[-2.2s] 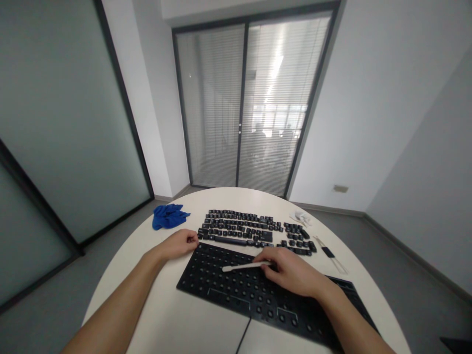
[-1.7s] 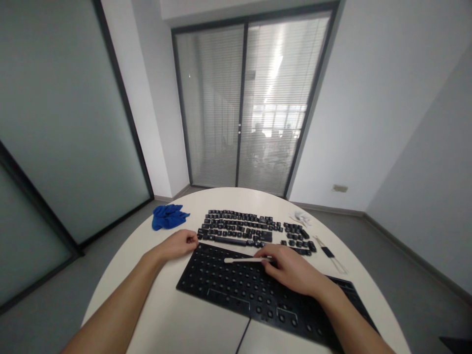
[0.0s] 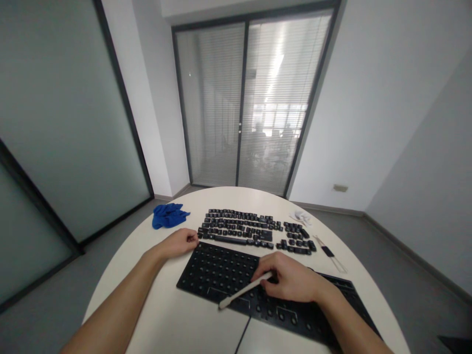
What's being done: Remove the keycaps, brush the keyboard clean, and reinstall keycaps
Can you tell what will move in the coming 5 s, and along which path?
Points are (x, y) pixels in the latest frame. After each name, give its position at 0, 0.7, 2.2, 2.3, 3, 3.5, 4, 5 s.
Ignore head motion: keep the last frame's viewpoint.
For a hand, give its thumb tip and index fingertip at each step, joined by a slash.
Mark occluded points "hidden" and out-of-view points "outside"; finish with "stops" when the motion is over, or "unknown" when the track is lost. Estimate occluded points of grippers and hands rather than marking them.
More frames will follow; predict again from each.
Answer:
white cleaning brush: (246, 290) (253, 254) (242, 282) (242, 280) (248, 257) (245, 271) (249, 259) (253, 256)
black keyboard without keycaps: (264, 295) (264, 295) (253, 287) stops
left hand: (195, 245)/(194, 248) (195, 246)/(194, 248) (217, 256)/(219, 248) (219, 261)/(221, 250) stops
right hand: (268, 284)/(252, 284) (270, 257)/(262, 254) (262, 278)/(249, 278) (263, 277)/(250, 277) (266, 260)/(257, 259) (265, 270)/(254, 271) (268, 261)/(259, 261) (271, 260)/(261, 258)

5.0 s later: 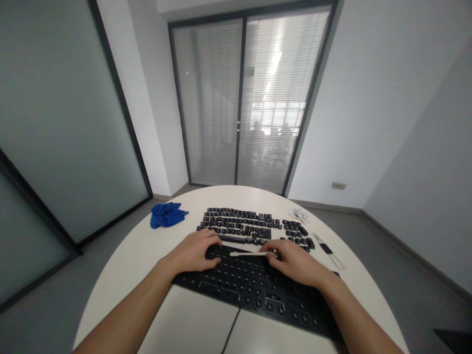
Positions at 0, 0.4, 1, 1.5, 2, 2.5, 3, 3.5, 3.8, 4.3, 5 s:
white cleaning brush: (252, 254) (248, 265) (248, 276) (255, 252) (252, 261) (254, 278) (259, 259) (257, 262) (252, 277) (256, 246) (250, 274)
black keyboard without keycaps: (253, 286) (253, 285) (254, 285) (253, 286) (254, 286) (254, 285) (253, 285) (252, 283) (250, 280) (248, 276) (247, 274)
left hand: (217, 260)/(221, 249) (217, 259)/(221, 249) (217, 259)/(221, 248) (216, 260)/(221, 249) (217, 260)/(221, 248) (217, 259)/(220, 249) (217, 259)/(221, 248) (215, 258)/(219, 247) (213, 254)/(217, 245) (211, 252)/(214, 242) (211, 250)/(213, 241)
right hand: (271, 257)/(260, 255) (269, 266)/(257, 266) (268, 274)/(253, 275) (272, 254)/(264, 254) (272, 264)/(263, 265) (275, 277)/(266, 278) (278, 260)/(270, 262) (275, 263)/(266, 264) (272, 276)/(261, 277) (270, 250)/(263, 250) (266, 270)/(258, 273)

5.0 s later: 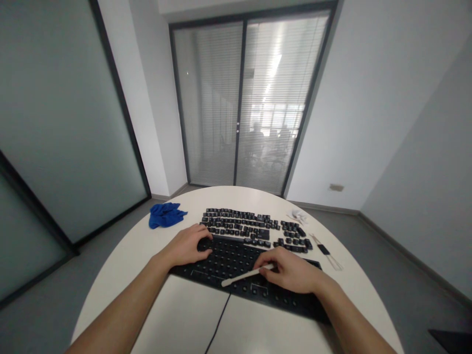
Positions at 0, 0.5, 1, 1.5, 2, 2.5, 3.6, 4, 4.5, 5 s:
white cleaning brush: (247, 274) (254, 246) (249, 265) (254, 249) (254, 254) (253, 266) (259, 247) (254, 271) (261, 248) (255, 275)
left hand: (209, 251)/(211, 242) (213, 252)/(221, 243) (221, 265)/(228, 251) (221, 265)/(228, 251) stops
right hand: (263, 270)/(255, 273) (267, 247)/(262, 249) (266, 260)/(259, 263) (268, 250)/(261, 253) (269, 254)/(262, 256) (269, 263)/(260, 265) (274, 247)/(269, 250) (270, 266)/(262, 270) (276, 249)/(269, 252) (271, 270)/(262, 272)

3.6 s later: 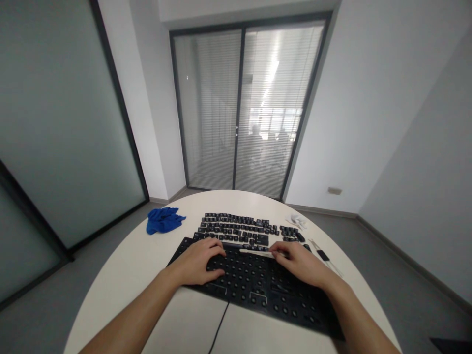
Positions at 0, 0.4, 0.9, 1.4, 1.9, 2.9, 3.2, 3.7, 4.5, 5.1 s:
white cleaning brush: (260, 253) (254, 278) (261, 254) (256, 282) (263, 258) (266, 254) (266, 254) (266, 263) (269, 255) (263, 275)
right hand: (274, 253)/(269, 256) (271, 273)/(263, 277) (276, 255)/(270, 258) (272, 277)/(263, 280) (280, 259)/(273, 262) (281, 255)/(276, 259) (282, 255)/(276, 259) (284, 263)/(276, 266) (285, 253)/(282, 260) (281, 271)/(273, 275)

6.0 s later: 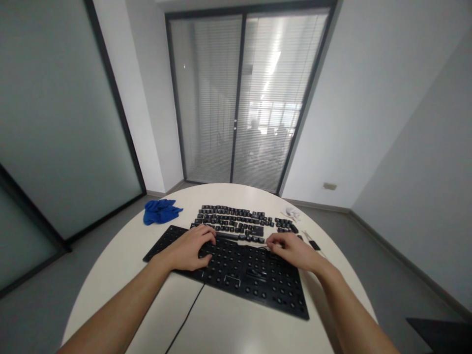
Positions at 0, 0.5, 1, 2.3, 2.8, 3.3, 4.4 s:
white cleaning brush: (257, 245) (249, 274) (251, 250) (251, 243) (247, 249) (247, 262) (257, 266)
black keyboard without keycaps: (221, 267) (221, 268) (219, 267) (212, 262) stops
left hand: (209, 257)/(216, 247) (216, 274)/(226, 248) (215, 273)/(224, 248) (214, 267)/(220, 247) (215, 260)/(220, 247) stops
right hand: (271, 246)/(267, 251) (266, 269)/(256, 272) (266, 249)/(262, 254) (263, 243)/(261, 248) (259, 250)/(256, 253) (260, 258)/(256, 263) (270, 260)/(266, 265)

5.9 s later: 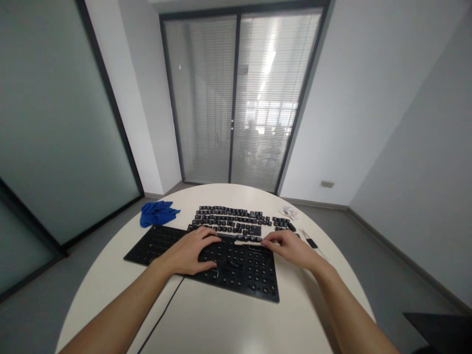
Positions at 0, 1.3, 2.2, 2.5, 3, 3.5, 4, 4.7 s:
white cleaning brush: (253, 243) (257, 268) (247, 270) (256, 269) (257, 252) (259, 243) (259, 246) (261, 262)
left hand: (214, 264)/(223, 242) (214, 264)/(222, 246) (214, 260)/(222, 246) (214, 260)/(222, 246) (214, 259)/(223, 246) (214, 259)/(222, 246) (215, 256)/(221, 246) (215, 249)/(211, 247)
right hand: (263, 241)/(262, 249) (267, 259)/(268, 267) (257, 262)/(259, 270) (265, 260)/(272, 270) (266, 246)/(283, 257) (268, 238)/(281, 252) (269, 242)/(284, 255) (270, 252)/(284, 264)

